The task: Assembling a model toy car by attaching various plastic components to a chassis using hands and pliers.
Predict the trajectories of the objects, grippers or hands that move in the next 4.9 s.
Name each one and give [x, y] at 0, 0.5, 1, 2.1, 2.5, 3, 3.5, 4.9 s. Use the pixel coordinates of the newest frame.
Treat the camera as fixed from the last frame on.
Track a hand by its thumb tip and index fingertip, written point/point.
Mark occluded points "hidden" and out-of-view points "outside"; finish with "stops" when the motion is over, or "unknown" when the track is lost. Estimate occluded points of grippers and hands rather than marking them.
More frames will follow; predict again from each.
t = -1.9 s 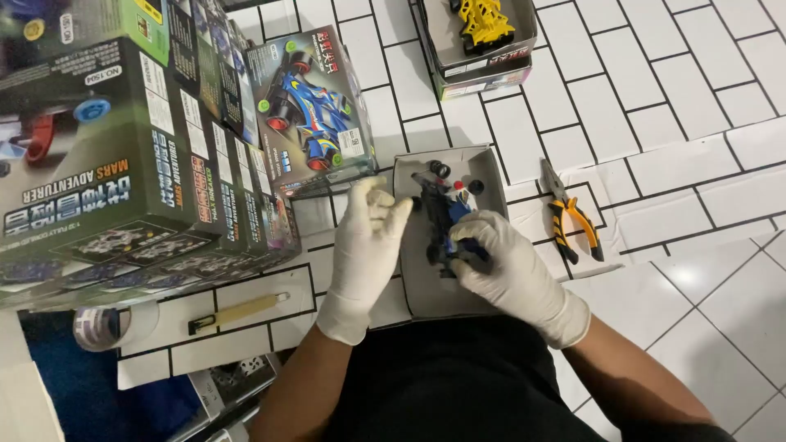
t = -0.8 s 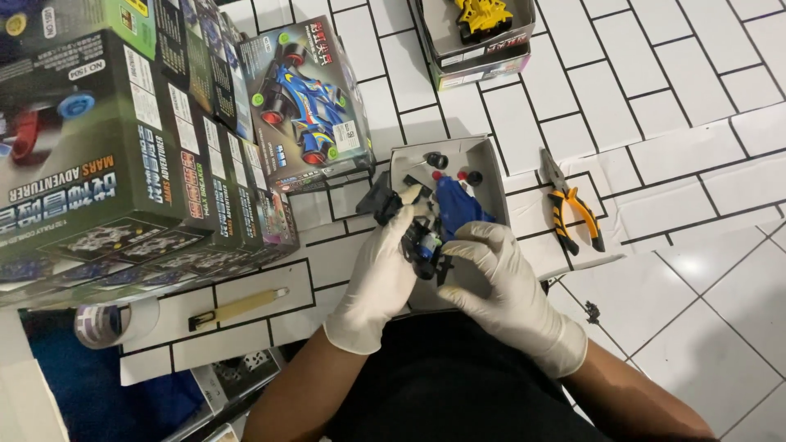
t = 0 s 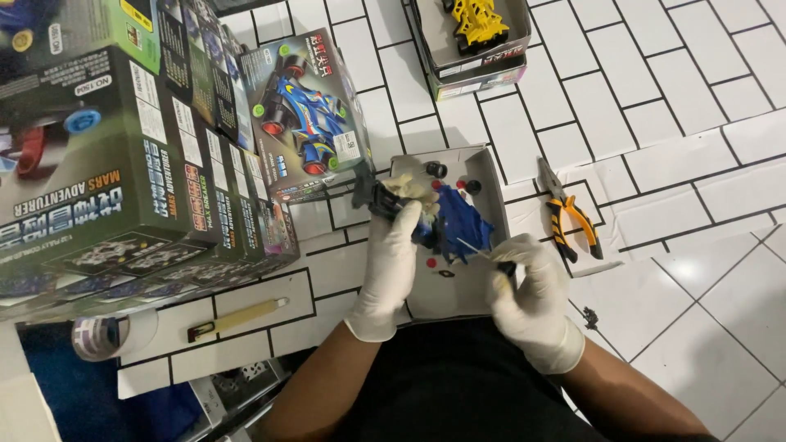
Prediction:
black toy car chassis: [399, 209] [415, 220] [414, 222] [447, 245] [447, 245] [447, 245] [447, 245] [444, 233]
black wheel with metal axle: [504, 266] [467, 242] hidden hidden hidden hidden hidden hidden
left hand: [416, 200]/[406, 187] [437, 218]/[434, 190] [434, 225]/[422, 210] [481, 246]/[465, 247] [458, 228]/[445, 232] [440, 224]/[423, 207] [447, 240]/[437, 239] [431, 240]/[444, 234]
right hand: [490, 270]/[494, 263] [444, 241]/[446, 232] [466, 225]/[464, 212] [464, 184]/[456, 189] [461, 148]/[456, 168] [466, 157]/[464, 160] [483, 218]/[487, 203] [466, 254]/[470, 250]

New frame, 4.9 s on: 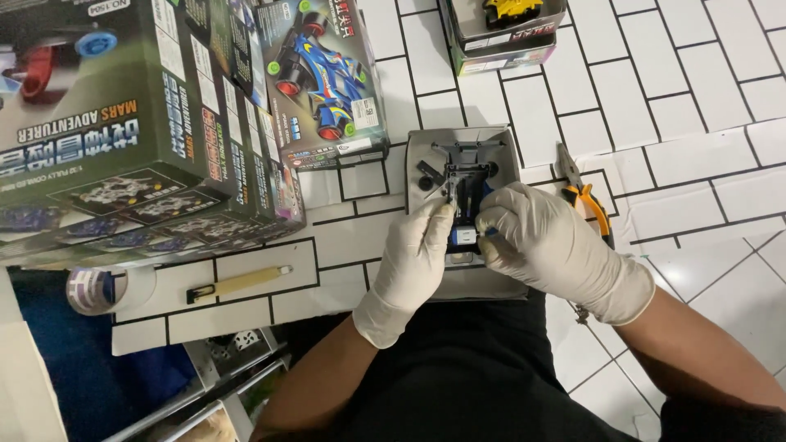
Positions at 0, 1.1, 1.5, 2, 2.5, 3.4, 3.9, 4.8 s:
black toy car chassis: [464, 203] [454, 241] stops
orange-handled pliers: [582, 196] [577, 193] [531, 226] [515, 232] [490, 231] [489, 232] [461, 236] [468, 232]
left hand: [446, 213]/[459, 208] [454, 206]/[477, 199] [440, 189]/[467, 174] [446, 191]/[473, 199] [435, 177]/[456, 182] [428, 179]/[447, 176] [431, 172]/[451, 165] [430, 176]/[446, 163]
right hand: [480, 229]/[485, 226] [554, 217]/[599, 187] [547, 258]/[526, 208] [532, 256]/[506, 221] [491, 260]/[485, 220] [486, 256]/[478, 222] [455, 272]/[460, 225] [469, 258]/[465, 214]

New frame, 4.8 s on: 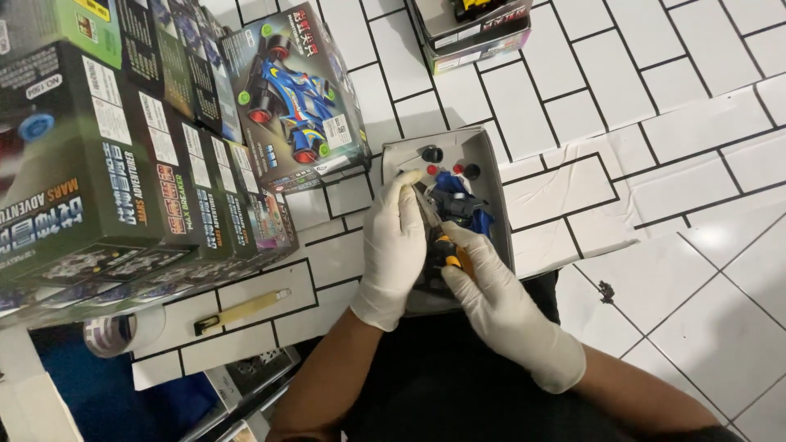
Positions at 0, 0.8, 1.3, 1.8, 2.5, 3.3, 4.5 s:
black toy car chassis: [448, 223] [448, 223] [437, 224] [409, 233] [371, 218] [370, 247] [405, 232]
orange-handled pliers: [445, 248] [551, 184] stops
left hand: [403, 191]/[420, 175] [438, 234]/[424, 233] [430, 218]/[423, 224] [420, 214]/[420, 211] [373, 206]/[377, 208] [407, 212]/[408, 209] [426, 206]/[423, 208]
right hand: [449, 273]/[442, 228] [547, 210]/[557, 174] [455, 239]/[463, 210] [440, 265]/[430, 237] [466, 222]/[463, 222] [417, 251]/[407, 250] [457, 224]/[458, 214]

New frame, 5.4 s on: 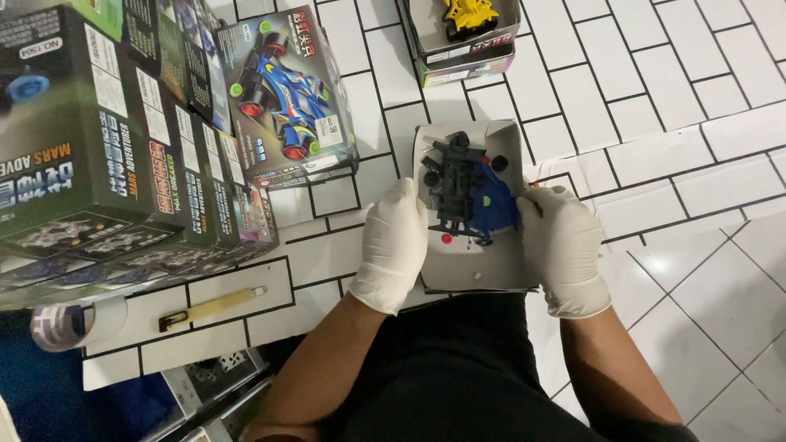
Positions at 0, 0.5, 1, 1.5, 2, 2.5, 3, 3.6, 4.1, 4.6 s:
gray cardboard parts tray: [474, 206] [510, 187] [386, 260] [386, 268] [430, 219] [413, 218] hidden hidden hidden hidden
box lid with white race car picture: hidden hidden [501, 188] [505, 185] [573, 122] [487, 172] [445, 208] [457, 203] [462, 202] [465, 203]
left hand: [412, 198]/[414, 205] [438, 181]/[436, 173] [322, 261]/[322, 247] [334, 277]/[326, 258] [435, 234]/[375, 177] [469, 242]/[421, 169] [394, 276]/[363, 226] [406, 284]/[402, 268] [413, 289]/[428, 243] [414, 285]/[430, 245]
right hand: [522, 204]/[526, 199] [566, 182]/[574, 180] [446, 241]/[447, 242] [484, 271]/[484, 265] [684, 212]/[720, 151] [579, 228]/[569, 208] [521, 259]/[515, 236] [517, 264]/[516, 259] [521, 268]/[518, 267] [520, 269]/[516, 271]

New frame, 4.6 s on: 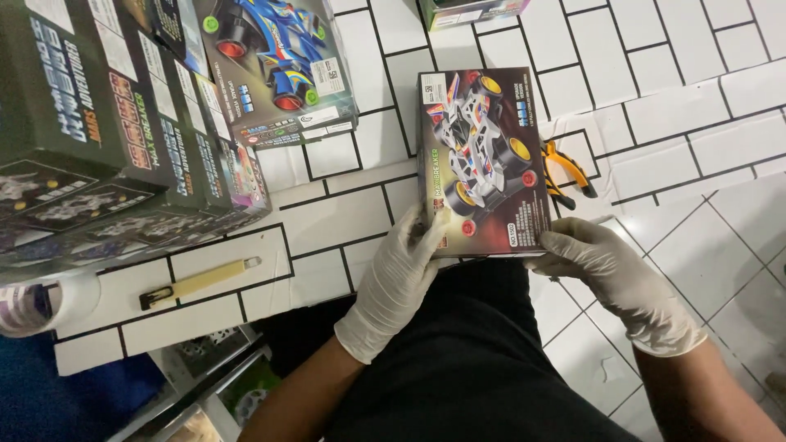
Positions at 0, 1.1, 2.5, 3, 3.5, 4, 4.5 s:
box lid with white race car picture: [484, 163] [480, 156] [493, 137] [486, 137] [470, 144] [393, 30] [245, 16]
left hand: [427, 254]/[449, 209] [446, 255]/[448, 209] [521, 227]/[559, 184] [495, 242]/[529, 194] [463, 228]/[415, 179] [382, 151]/[321, 100] [328, 141]/[286, 83]
right hand: [543, 234]/[534, 237] [521, 245]/[531, 223] [537, 216]/[543, 212] [545, 242]/[574, 191] [509, 224]/[531, 191] [447, 160]/[474, 105] [328, 120]/[338, 46]

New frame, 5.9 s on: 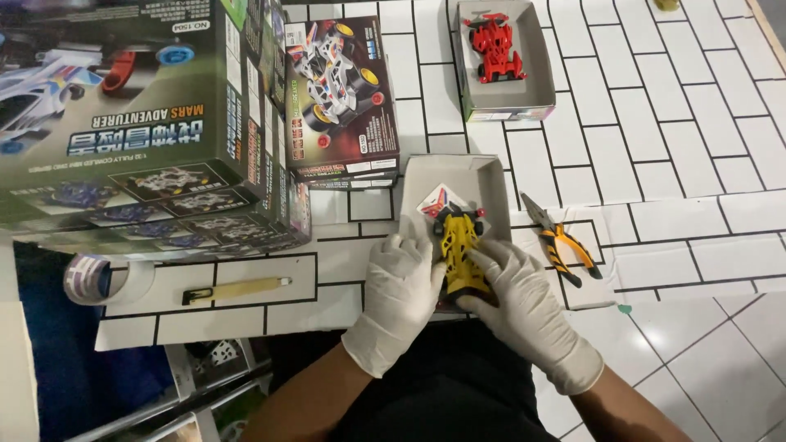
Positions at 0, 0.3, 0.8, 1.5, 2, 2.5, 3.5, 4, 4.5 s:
yellow toy car: [461, 252] [457, 260] [460, 249] [434, 266] [427, 264] [438, 276] [436, 275] [425, 222] [420, 226]
left hand: [442, 264]/[421, 248] [447, 271]/[443, 235] [467, 229]/[449, 191] [432, 249]/[420, 215] [426, 251]/[415, 220] [445, 263]/[438, 230] [453, 251]/[436, 225] [407, 212]/[390, 193] [412, 218]/[388, 201]
right hand: [460, 303]/[470, 249] [449, 304]/[454, 258] [446, 307]/[470, 255] [458, 232]/[464, 234] [449, 236]/[452, 222] [440, 224]/[444, 220] [440, 221]/[437, 214] [459, 276]/[466, 268] [449, 270]/[454, 255]

